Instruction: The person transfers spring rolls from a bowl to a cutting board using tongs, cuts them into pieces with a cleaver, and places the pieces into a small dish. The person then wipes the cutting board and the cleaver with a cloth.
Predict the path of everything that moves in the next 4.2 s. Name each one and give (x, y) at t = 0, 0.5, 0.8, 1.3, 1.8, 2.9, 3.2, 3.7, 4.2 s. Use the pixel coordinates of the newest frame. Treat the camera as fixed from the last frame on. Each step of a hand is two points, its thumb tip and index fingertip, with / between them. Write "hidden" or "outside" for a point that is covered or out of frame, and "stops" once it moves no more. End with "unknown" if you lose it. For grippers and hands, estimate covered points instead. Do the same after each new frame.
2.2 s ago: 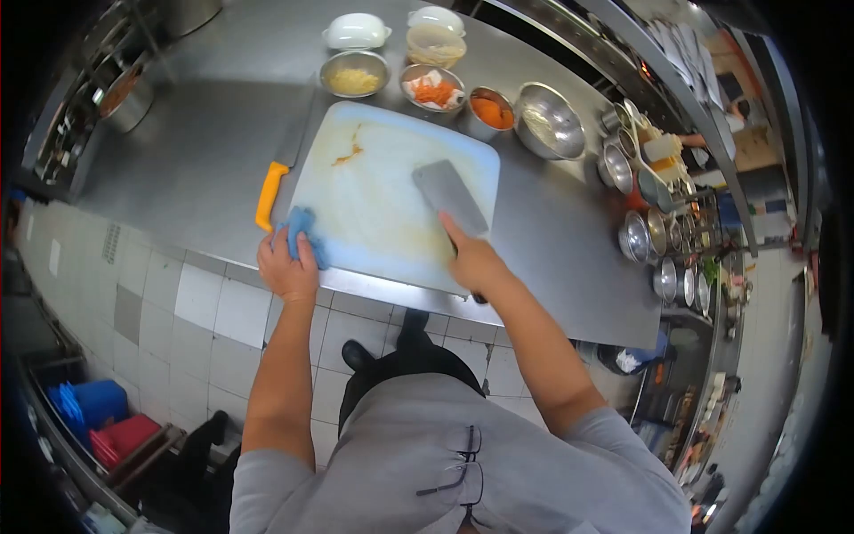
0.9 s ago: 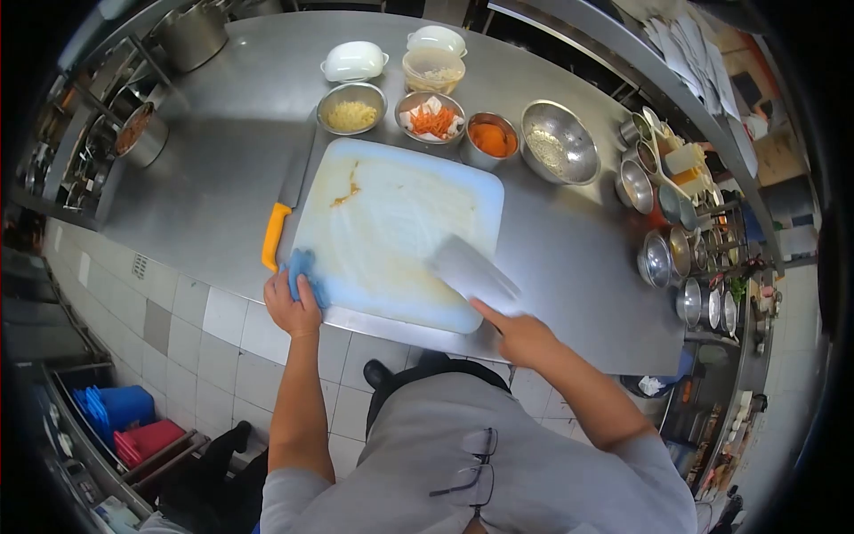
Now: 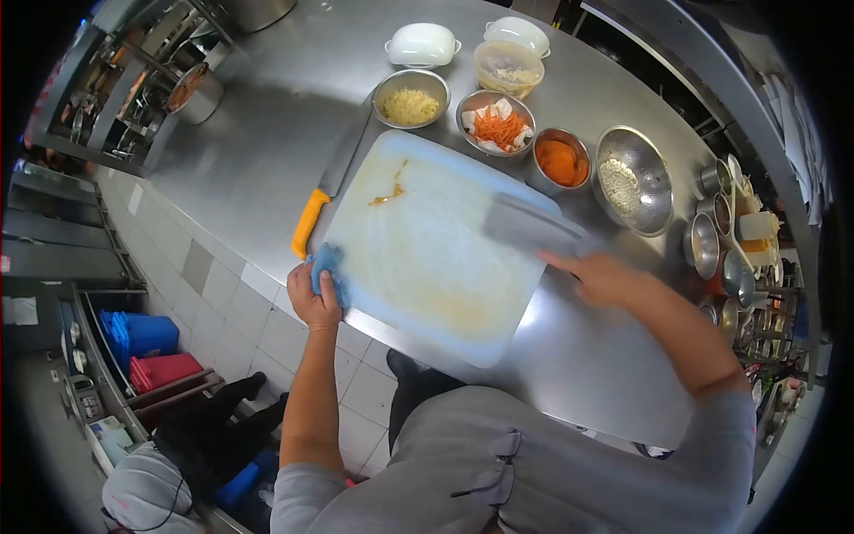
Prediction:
steel cleaver with black handle: (544, 231) (542, 266) (466, 200) (414, 301) (357, 251) (306, 279) (326, 245) (341, 245) (362, 252)
blue cloth: (328, 271) (327, 271) (325, 271) (255, 196) (254, 189) (250, 190) (251, 191) stops
left hand: (326, 269)/(316, 260) (323, 267)/(313, 262) (322, 268)/(310, 259) (253, 184)/(251, 179) (257, 178)/(257, 169) stops
right hand: (585, 284)/(538, 254) (574, 323)/(537, 286) (488, 263)/(459, 217) (379, 338)/(399, 306) (318, 306)/(344, 257) (274, 321)/(303, 275) (294, 295)/(320, 247) (305, 297)/(330, 248) (321, 307)/(354, 255)

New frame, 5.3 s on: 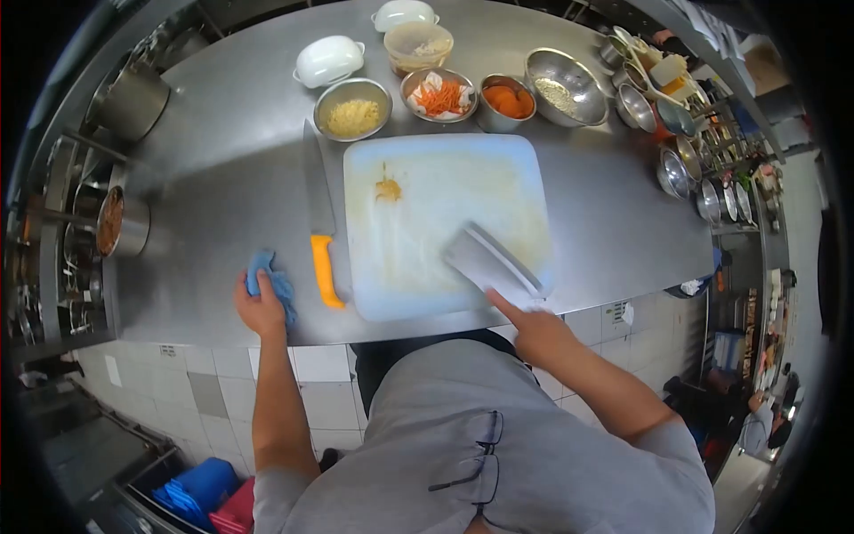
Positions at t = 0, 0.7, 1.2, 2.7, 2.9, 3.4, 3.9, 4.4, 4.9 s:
steel cleaver with black handle: (498, 271) (433, 215) (416, 200) (480, 203) (437, 175) (461, 159) (432, 169) (432, 162) (413, 185)
left hand: (259, 270)/(246, 271) (257, 270)/(244, 271) (258, 271)/(244, 271) (259, 267)/(245, 268) (256, 267)/(243, 268) (255, 267)/(242, 268) (255, 269)/(243, 269) (257, 267)/(243, 268) (258, 261)/(228, 264)
right hand: (521, 333)/(490, 288) (479, 282)/(438, 242) (463, 262)/(420, 219) (527, 253)/(477, 223) (487, 224)/(442, 192) (479, 169)/(494, 179) (447, 175)/(468, 192) (447, 174)/(470, 187) (434, 190)/(462, 199)

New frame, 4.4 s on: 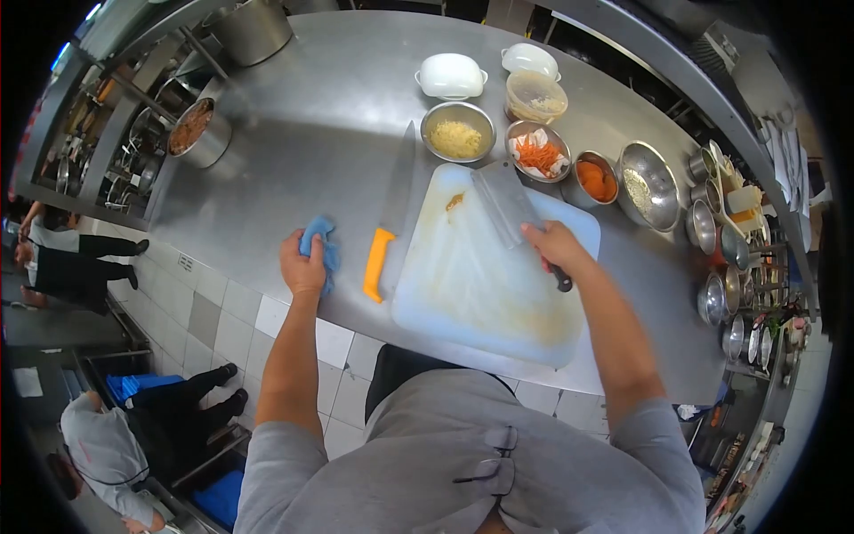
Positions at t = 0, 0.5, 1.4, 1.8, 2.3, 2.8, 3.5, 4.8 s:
steel cleaver with black handle: (512, 211) (488, 225) (476, 233) (473, 245) (496, 256) (580, 400) (592, 472) (604, 489)
blue cloth: (320, 247) (323, 248) (314, 256) (314, 256) (320, 231) (497, 209) (468, 292) (608, 237)
right hand: (521, 227)/(536, 247) (505, 237)/(525, 255) (485, 252)/(503, 271) (478, 261)/(491, 283) (509, 280)/(504, 307) (569, 421)/(548, 434) (583, 487)/(565, 492) (595, 497)/(579, 500)

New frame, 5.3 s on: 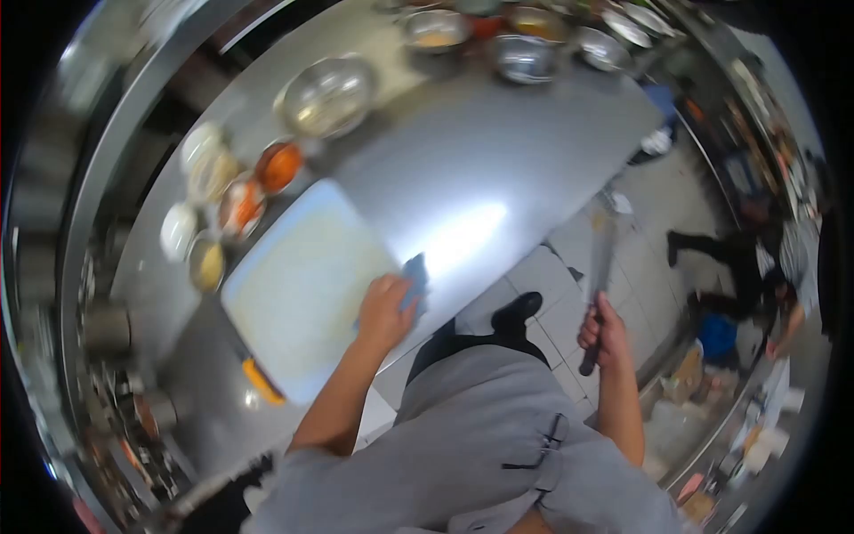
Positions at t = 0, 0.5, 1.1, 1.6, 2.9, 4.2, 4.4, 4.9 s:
steel cleaver with black handle: (600, 267) (687, 260) (704, 198) (678, 137) (696, 182) (726, 148) (720, 131) (714, 122)
blue cloth: (411, 282) (590, 175) (666, 115) (676, 100) (673, 99) (733, 136) (730, 157) (720, 173)
left hand: (416, 295)/(410, 280) (574, 179)/(562, 173) (656, 131)/(656, 117) (668, 114)/(667, 101) (665, 112)/(662, 97) (715, 110)/(720, 112) (709, 122)/(717, 125) (696, 156)/(687, 149)
right hand: (605, 288)/(594, 310) (686, 274)/(679, 289) (705, 207)/(703, 217) (686, 149)/(685, 148) (701, 188)/(702, 195) (741, 169)/(734, 174) (733, 151)/(728, 162) (725, 152)/(722, 151)

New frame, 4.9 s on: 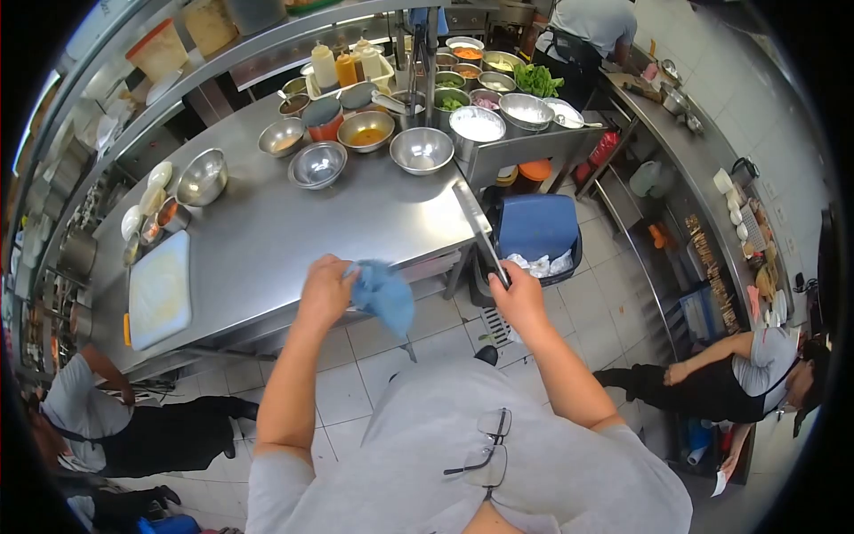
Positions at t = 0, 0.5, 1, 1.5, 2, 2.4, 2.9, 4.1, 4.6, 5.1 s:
steel cleaver with black handle: (479, 227) (483, 255) (481, 263) (500, 264) (535, 288) (538, 280) (542, 287) (479, 404) (481, 407) (494, 394)
blue cloth: (382, 292) (310, 242) (322, 248) (517, 280) (527, 253) (525, 244) (524, 247) (489, 373) (499, 387) (485, 358)
left hand: (358, 268)/(359, 259) (284, 219)/(286, 200) (332, 255)/(319, 241) (503, 285)/(506, 271) (525, 265)/(528, 253) (520, 257)/(525, 244) (518, 254)/(522, 244) (484, 383)/(492, 376) (502, 380)/(509, 371) (483, 369)/(486, 359)
right hand: (492, 271)/(498, 271) (506, 295)/(517, 284) (508, 303)/(519, 294) (521, 318)/(520, 317) (530, 327)/(534, 323) (530, 315)/(539, 312) (540, 321)/(539, 320) (461, 430)/(468, 428) (471, 437)/(474, 432) (482, 432)/(492, 430)

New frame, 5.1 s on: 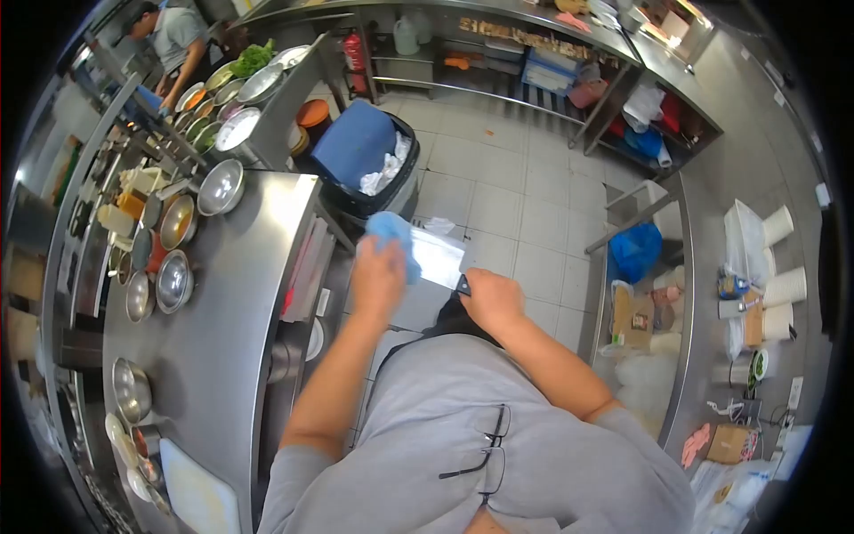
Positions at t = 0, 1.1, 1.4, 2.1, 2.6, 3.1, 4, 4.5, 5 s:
steel cleaver with black handle: (436, 258) (412, 232) (406, 246) (343, 283) (338, 341) (346, 412) (341, 386) (336, 379) (254, 432)
blue cloth: (392, 242) (416, 265) (346, 228) (377, 287) (369, 338) (365, 408) (373, 381) (374, 379) (294, 426)
left hand: (401, 250)/(395, 242) (407, 231)/(431, 221) (343, 209)/(364, 191) (377, 298)/(375, 273) (380, 344)/(357, 336) (380, 407)/(359, 408) (390, 389)/(365, 381) (390, 393)/(366, 378) (323, 430)/(286, 424)
right hand: (467, 293)/(471, 282) (429, 272)/(449, 266) (429, 290)/(447, 281) (408, 306)/(413, 288) (386, 330)/(378, 310) (378, 385)/(365, 374) (395, 362)/(379, 348) (399, 367)/(385, 350) (299, 384)/(286, 384)

